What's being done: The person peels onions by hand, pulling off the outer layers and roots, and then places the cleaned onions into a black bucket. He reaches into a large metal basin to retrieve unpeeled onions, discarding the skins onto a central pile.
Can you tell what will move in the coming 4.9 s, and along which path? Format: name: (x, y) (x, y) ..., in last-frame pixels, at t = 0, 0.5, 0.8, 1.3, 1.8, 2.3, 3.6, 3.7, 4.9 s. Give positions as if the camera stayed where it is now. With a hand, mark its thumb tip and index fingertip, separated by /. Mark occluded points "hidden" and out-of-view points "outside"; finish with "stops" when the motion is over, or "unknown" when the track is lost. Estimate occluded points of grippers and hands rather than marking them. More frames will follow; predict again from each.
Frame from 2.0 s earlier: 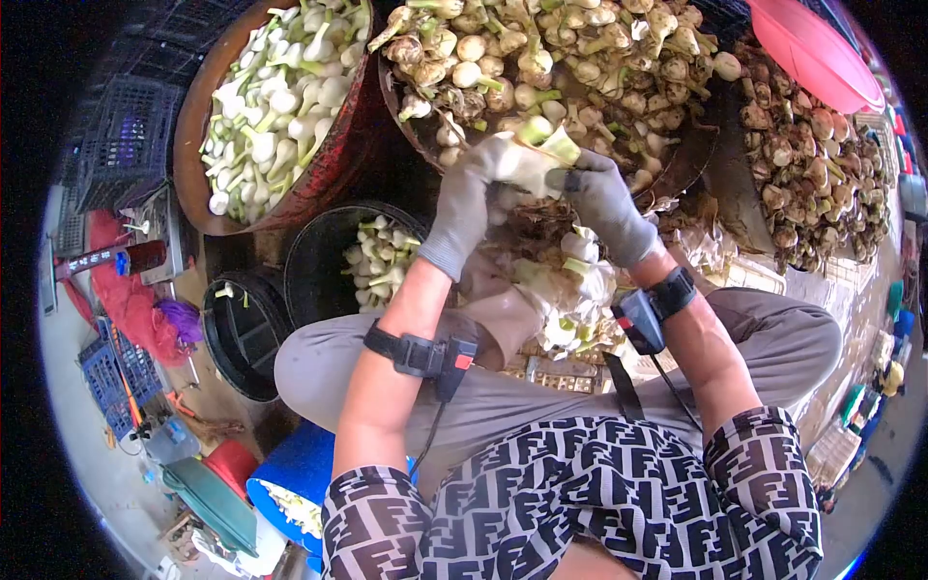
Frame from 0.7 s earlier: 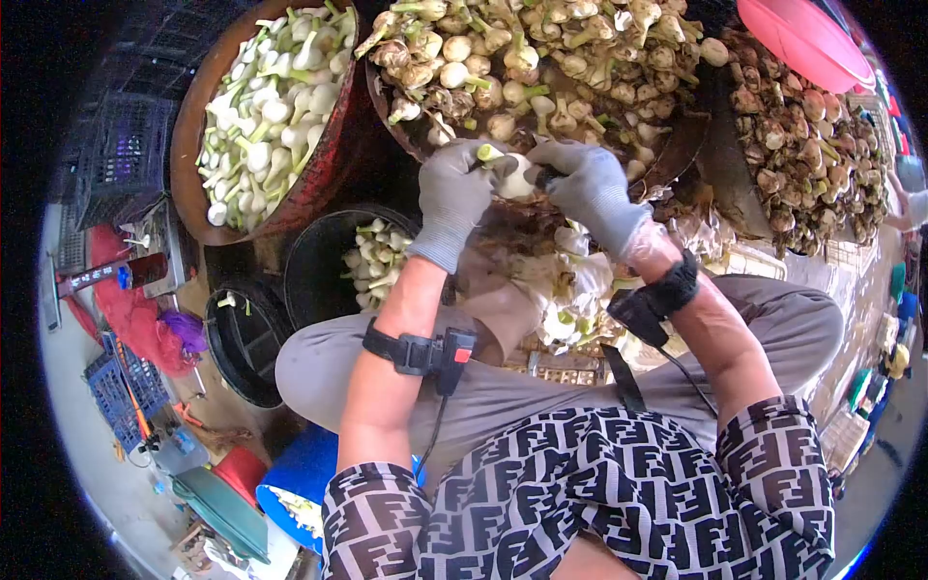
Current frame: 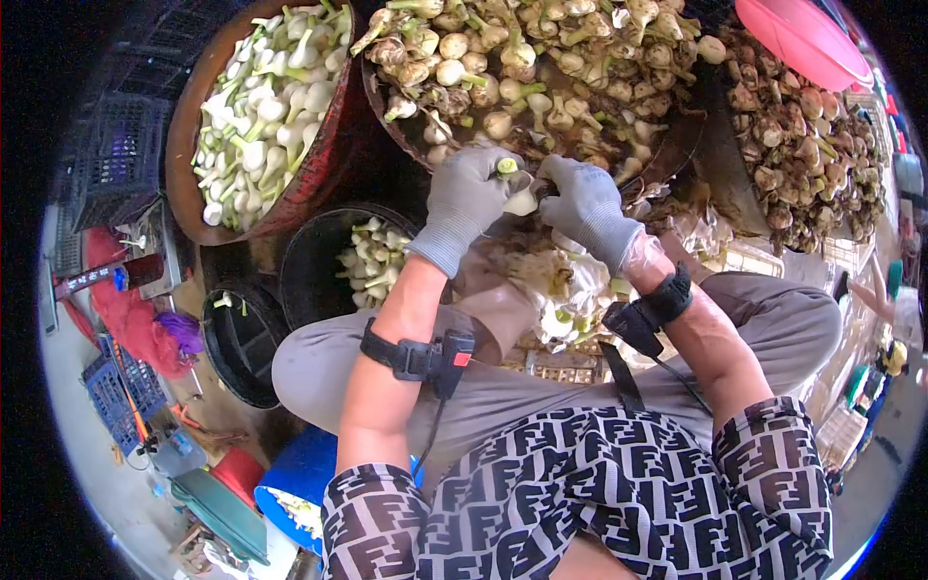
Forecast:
onion bulb with green stem: (519, 191) (518, 184) (488, 139) hidden hidden hidden hidden hidden hidden
onion bulb with green stem: hidden hidden hidden hidden (523, 158) (518, 162) (491, 151) (493, 149) (494, 179)
left hand: (518, 174)/(512, 163) (515, 173)/(509, 158) (448, 122)/(462, 113) (342, 96)/(383, 80) (492, 145)/(461, 100) (546, 191)/(510, 132) (468, 137)/(502, 155) (465, 126)/(488, 137) (487, 164)/(501, 148)
right hand: (544, 196)/(551, 178) (544, 194)/(548, 174) (585, 231)/(592, 225) (542, 152)/(537, 151) (556, 147)/(540, 133) (533, 153)/(534, 156) (547, 186)/(541, 171) (552, 183)/(545, 169) (538, 185)/(539, 174)

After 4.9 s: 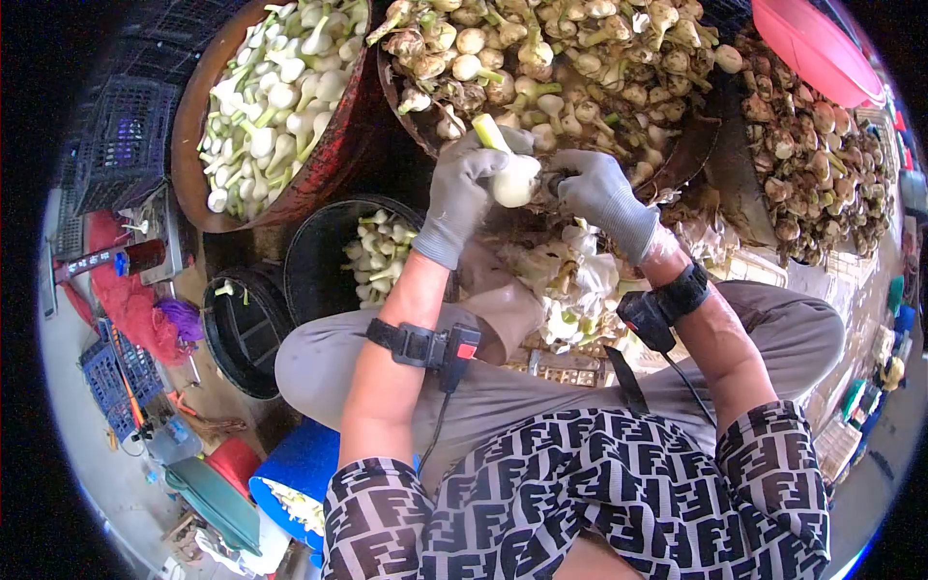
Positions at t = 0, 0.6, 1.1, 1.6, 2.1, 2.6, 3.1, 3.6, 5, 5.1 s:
onion bulb with green stem: (512, 177) (557, 166) (536, 204) (547, 206) (555, 197) (558, 198) (553, 198) (567, 180) (592, 144) (578, 133)
left hand: (506, 162)/(521, 146) (519, 166)/(529, 126) (544, 169)/(525, 176) (551, 187)/(540, 180) (545, 184)/(545, 164) (532, 202)/(538, 185) (529, 183)/(520, 174) (534, 162)/(534, 149) (519, 165)/(493, 129) (553, 178)/(540, 145)
right hand: (555, 186)/(555, 174) (559, 180)/(548, 153) (525, 228)/(532, 198) (545, 225)/(548, 200) (557, 216)/(552, 183) (567, 210)/(573, 188) (558, 215)/(559, 180) (573, 204)/(558, 167) (598, 154)/(585, 129) (582, 138)/(581, 112)

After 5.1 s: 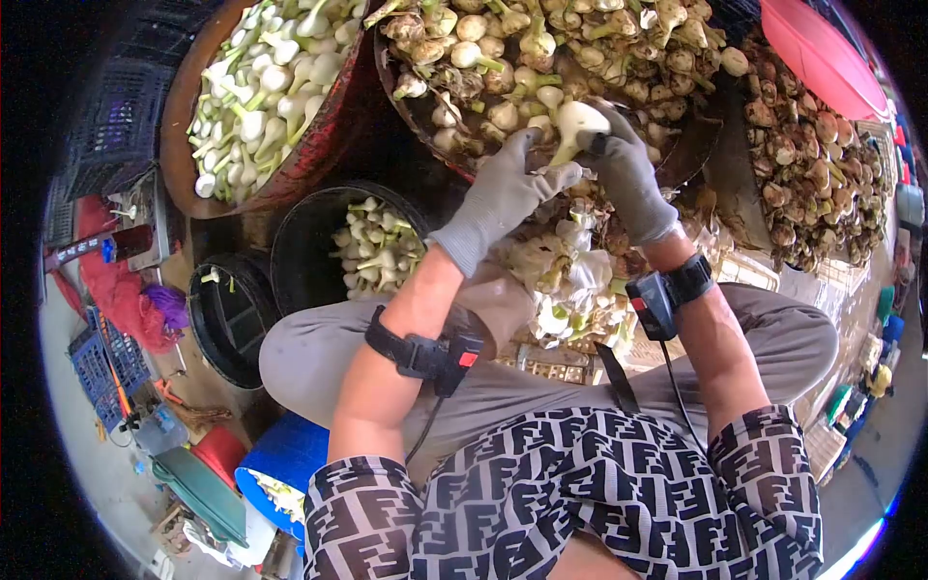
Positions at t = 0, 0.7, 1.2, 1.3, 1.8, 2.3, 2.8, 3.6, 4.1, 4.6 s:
onion bulb with green stem: hidden (495, 171) (527, 158) (533, 156) (536, 155) (537, 160) (513, 142) (540, 151) (536, 155) (533, 160)
left hand: (551, 172)/(538, 137) (382, 45)/(429, 41) (533, 178)/(519, 113) (540, 179)/(530, 115) (569, 192)/(541, 135) (541, 149)/(537, 141) (489, 124)/(528, 148) (537, 145)/(541, 134) (520, 143)/(528, 136) (518, 143)/(522, 142)
right hand: (583, 132)/(583, 105) (529, 168)/(520, 161) (566, 136)/(554, 120) (570, 133)/(557, 128) (567, 147)/(559, 147) (560, 156)/(556, 153) (571, 186)/(563, 172) (561, 143)/(554, 138) (561, 158)/(549, 143) (548, 147)/(539, 152)

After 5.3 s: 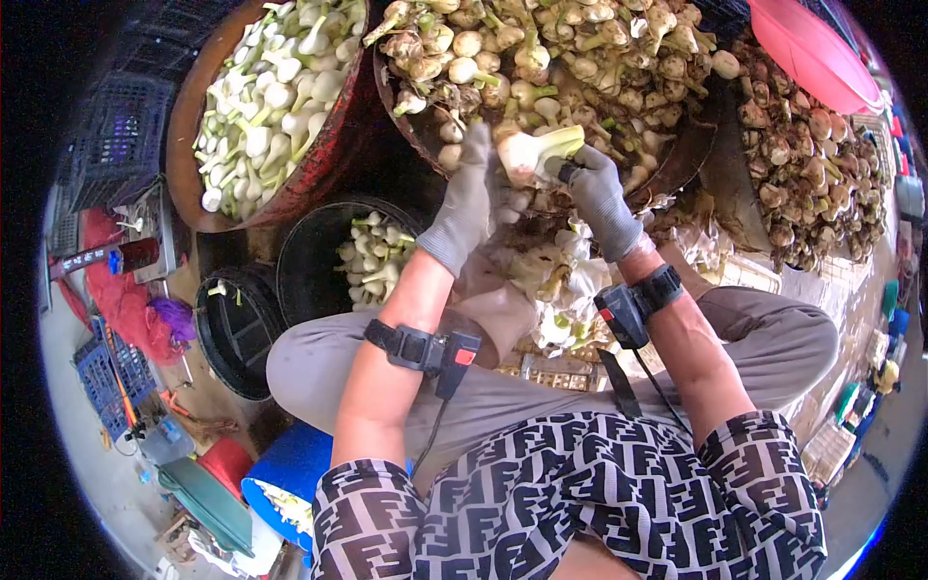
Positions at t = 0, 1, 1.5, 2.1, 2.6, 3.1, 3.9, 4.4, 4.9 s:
onion bulb with green stem: (525, 154) (513, 156) (543, 178) (554, 184) (569, 208) (539, 152) hidden hidden hidden
onion bulb with green stem: (451, 157) (451, 157) (451, 157) (451, 157) (451, 157) (451, 157) (451, 157) (470, 149) (535, 170)
left hand: (487, 130)/(527, 155) (496, 130)/(495, 143) (538, 164)/(534, 155) (548, 171)/(545, 162) (555, 194)/(555, 183) (496, 140)/(519, 141) (309, 90)/(367, 64) (395, 77)/(409, 74) (564, 206)/(525, 136)
right hand: (553, 164)/(549, 157) (595, 179)/(590, 165) (570, 174)/(571, 150) (611, 172)/(618, 158) (610, 185)/(621, 178) (568, 178)/(559, 167) (529, 159)/(516, 155) (504, 160)/(495, 154) (552, 148)/(550, 142)

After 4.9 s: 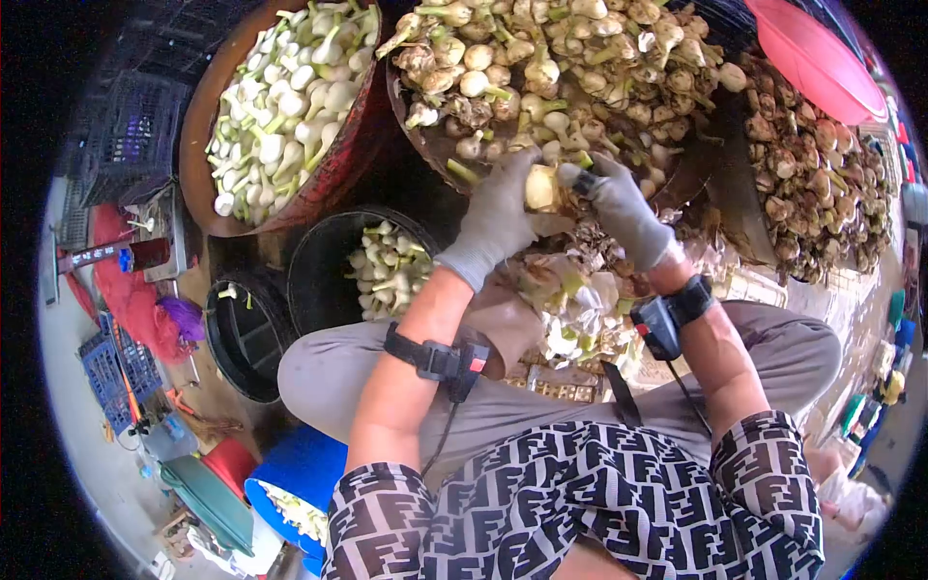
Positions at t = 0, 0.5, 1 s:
left hand: (571, 221)/(535, 152) (569, 212)/(541, 175) (517, 156)/(531, 167)
right hand: (560, 165)/(559, 158) (581, 197)/(571, 180) (579, 191)/(569, 173)

